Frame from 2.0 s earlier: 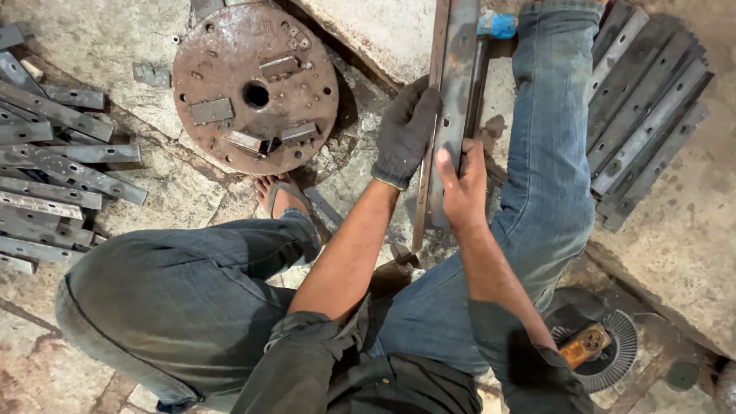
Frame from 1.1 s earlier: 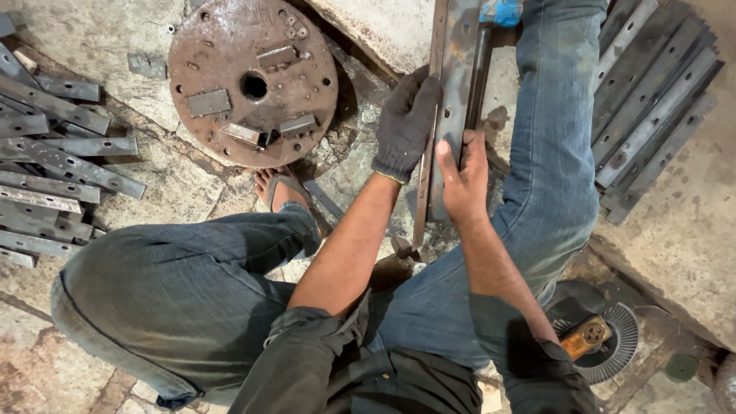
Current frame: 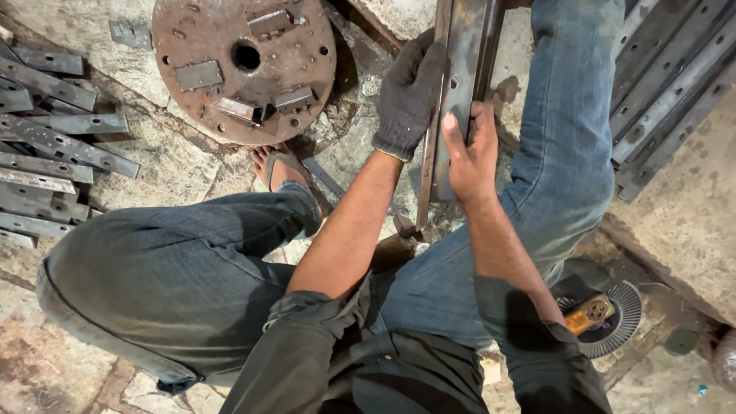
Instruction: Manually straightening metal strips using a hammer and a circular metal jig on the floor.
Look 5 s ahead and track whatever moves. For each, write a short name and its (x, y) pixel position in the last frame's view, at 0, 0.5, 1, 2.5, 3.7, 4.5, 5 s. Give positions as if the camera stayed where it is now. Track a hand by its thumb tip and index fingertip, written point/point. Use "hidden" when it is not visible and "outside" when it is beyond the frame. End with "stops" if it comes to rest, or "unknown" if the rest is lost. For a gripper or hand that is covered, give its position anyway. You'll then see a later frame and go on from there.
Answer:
long thin rusty bar: (437, 80) (445, 77) (446, 80) (459, 73) (438, 62) stops

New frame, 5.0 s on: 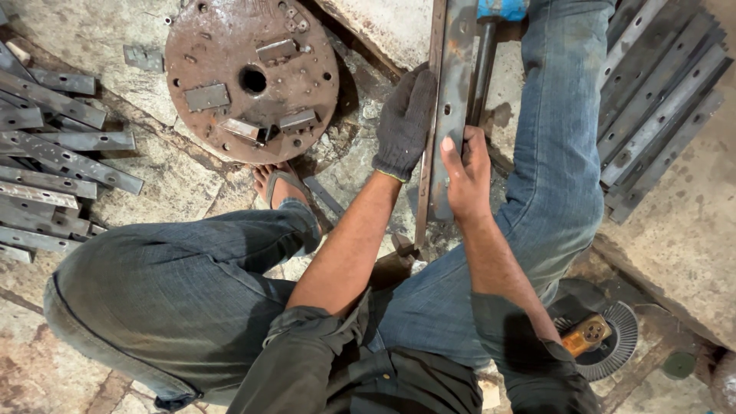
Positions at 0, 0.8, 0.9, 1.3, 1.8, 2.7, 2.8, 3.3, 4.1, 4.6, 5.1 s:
flat grey metal strip with holes: (455, 90) (446, 94) (433, 98) (340, 77) (290, 94) (294, 93) (300, 96) (300, 95) (300, 96) (302, 88) (297, 87)
long thin rusty bar: (432, 103) (371, 155) (361, 154) (163, 149) stops
blue-headed hammer: (484, 67) (484, 67) (484, 67) (484, 67) (466, 58) (337, 88) (322, 87) (343, 116) (307, 81) (325, 87) (354, 80)
left hand: (429, 78)/(429, 65) (394, 146)/(384, 141) (392, 141)/(384, 134) (343, 123)/(372, 140) (320, 158)/(319, 144) (313, 134)/(315, 142) (313, 133)/(316, 142) (324, 142)/(325, 150) (318, 138)/(321, 141) (323, 147)/(325, 152) (315, 135)/(317, 137)
right hand: (447, 142)/(450, 137) (440, 144)/(446, 140) (430, 146)/(438, 140) (346, 116)/(354, 102) (437, 106)/(472, 86) (344, 157)/(360, 153) (328, 148)/(347, 136) (348, 167)/(367, 162) (334, 141)/(355, 139) (333, 147)/(355, 139) (344, 155)/(363, 141)

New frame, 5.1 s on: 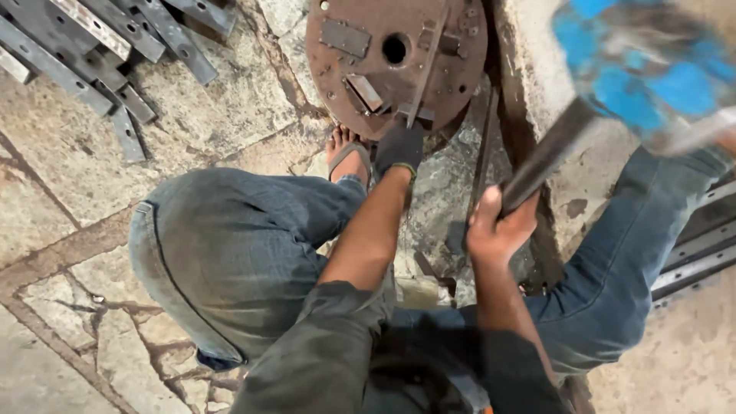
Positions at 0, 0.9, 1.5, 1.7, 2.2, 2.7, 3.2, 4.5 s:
flat grey metal strip with holes: (429, 63) (426, 55) (423, 61) (428, 73) (446, 71) (467, 103) (531, 178) (441, 78)
blue-headed hammer: (563, 136) (504, 105) (540, 115) (461, 87) (561, 175) (571, 182) (571, 182) (567, 166)
left hand: (415, 121)/(409, 120) (414, 127)/(407, 133) (412, 120)/(405, 118) (414, 124)/(407, 123) (431, 137)/(413, 138) (481, 176)/(477, 192) (513, 144)/(482, 84) (412, 140)/(401, 139)
right hand: (488, 189)/(500, 180) (463, 159)/(482, 158) (479, 157)/(497, 152) (450, 158)/(469, 156) (514, 208)/(536, 210) (466, 193)/(483, 165) (562, 221)/(577, 216) (525, 187)/(538, 191)

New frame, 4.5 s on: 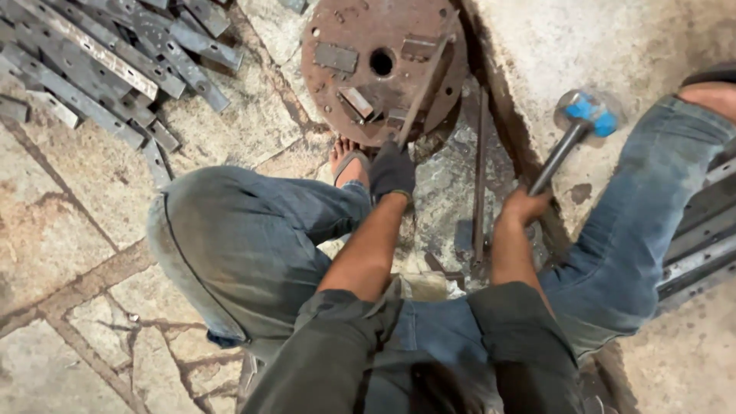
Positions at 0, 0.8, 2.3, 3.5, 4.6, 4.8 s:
flat grey metal strip with holes: (423, 90) (405, 75) (401, 87) (402, 89) (393, 119) (408, 101)
blue-headed hammer: (560, 155) (475, 103) (426, 94) (449, 87) (420, 120) (438, 81)
left hand: (405, 148)/(396, 149) (400, 127)/(391, 142) (399, 124)/(396, 132) (399, 149)/(393, 166) (434, 137)/(419, 143) (430, 135)/(414, 148)
right hand: (523, 181)/(538, 184) (449, 150)/(451, 156) (427, 149)/(441, 156) (432, 137)/(445, 134) (411, 170)/(423, 172) (427, 135)/(439, 140)

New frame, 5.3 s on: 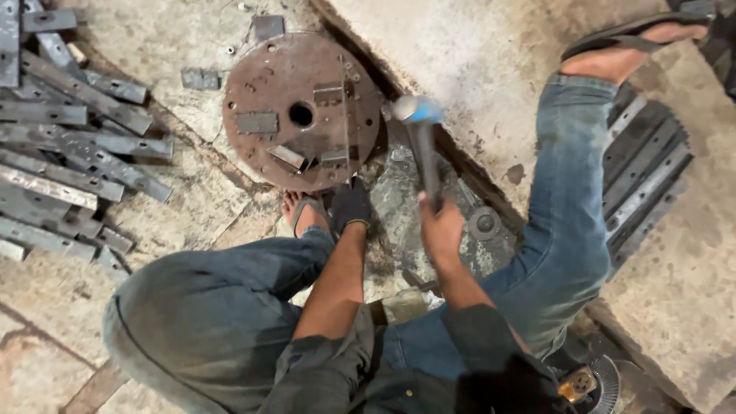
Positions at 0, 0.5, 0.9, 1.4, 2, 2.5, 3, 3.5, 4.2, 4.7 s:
flat grey metal strip with holes: (346, 127) (334, 126) (452, 144) (481, 174) (484, 187) (467, 188) (480, 177) stops
long thin rusty bar: (418, 179) (418, 179) (418, 179) (418, 179) (409, 206) (435, 169) (458, 163) stops
blue-headed hammer: (427, 155) (485, 131) (503, 150) stops
left hand: (356, 177)/(351, 190) (377, 173)/(381, 192) (450, 214)/(452, 226) (431, 190)/(405, 193) (420, 207)/(409, 209) (441, 163)/(439, 146) (457, 166)/(454, 150) (454, 165)/(455, 151) (456, 163)/(456, 151) (461, 162)/(460, 149)
right hand: (422, 196)/(435, 199) (488, 156)/(497, 152) (472, 149)/(441, 144) (497, 161)/(481, 164) (487, 192)/(487, 176) (468, 190)/(470, 171) (479, 183)/(486, 160) (479, 181)/(483, 161) (483, 180)/(487, 158) (473, 184)/(483, 157)

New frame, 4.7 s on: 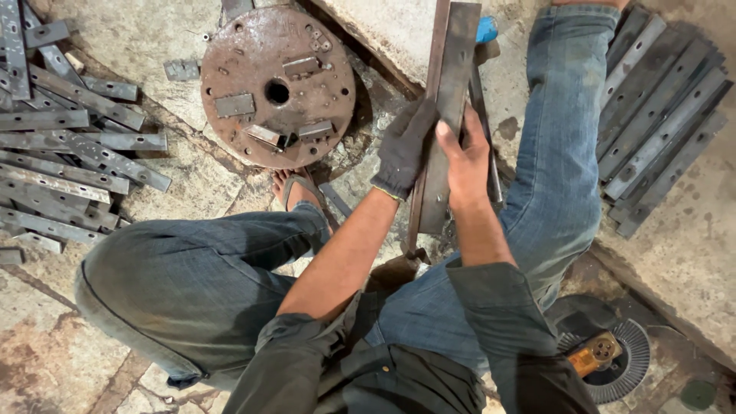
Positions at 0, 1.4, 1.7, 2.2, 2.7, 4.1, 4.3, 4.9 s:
right hand: (440, 128)/(454, 100) (451, 125)/(457, 118) (453, 125)/(461, 117) (453, 124)/(459, 118) (452, 125)/(456, 116) (448, 125)/(456, 117) (448, 124)/(459, 118) (455, 124)/(462, 119)

